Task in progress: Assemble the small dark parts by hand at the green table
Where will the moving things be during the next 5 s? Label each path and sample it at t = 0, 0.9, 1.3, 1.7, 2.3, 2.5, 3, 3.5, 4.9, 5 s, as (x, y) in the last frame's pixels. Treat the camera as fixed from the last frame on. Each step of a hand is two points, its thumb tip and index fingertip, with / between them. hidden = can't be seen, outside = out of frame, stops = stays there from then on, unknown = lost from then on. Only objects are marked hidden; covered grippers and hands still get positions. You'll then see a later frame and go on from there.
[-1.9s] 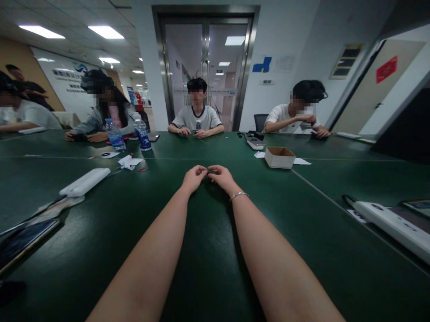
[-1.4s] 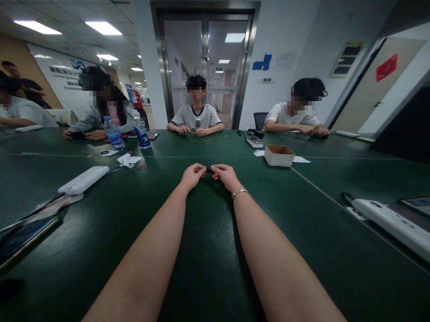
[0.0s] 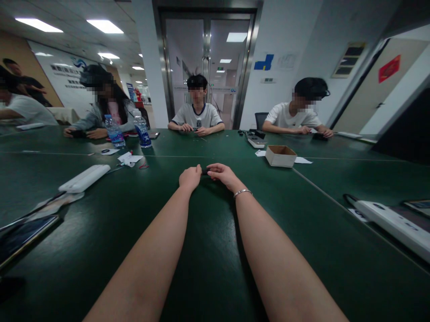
right hand: (206, 174)/(207, 168) (207, 172)/(207, 169) (209, 167)/(209, 169) (212, 164)/(212, 168) (210, 167)/(210, 168) (210, 167)/(210, 168) (208, 169)/(209, 168) (208, 174)/(208, 167) (210, 165)/(210, 168) (210, 166)/(210, 168)

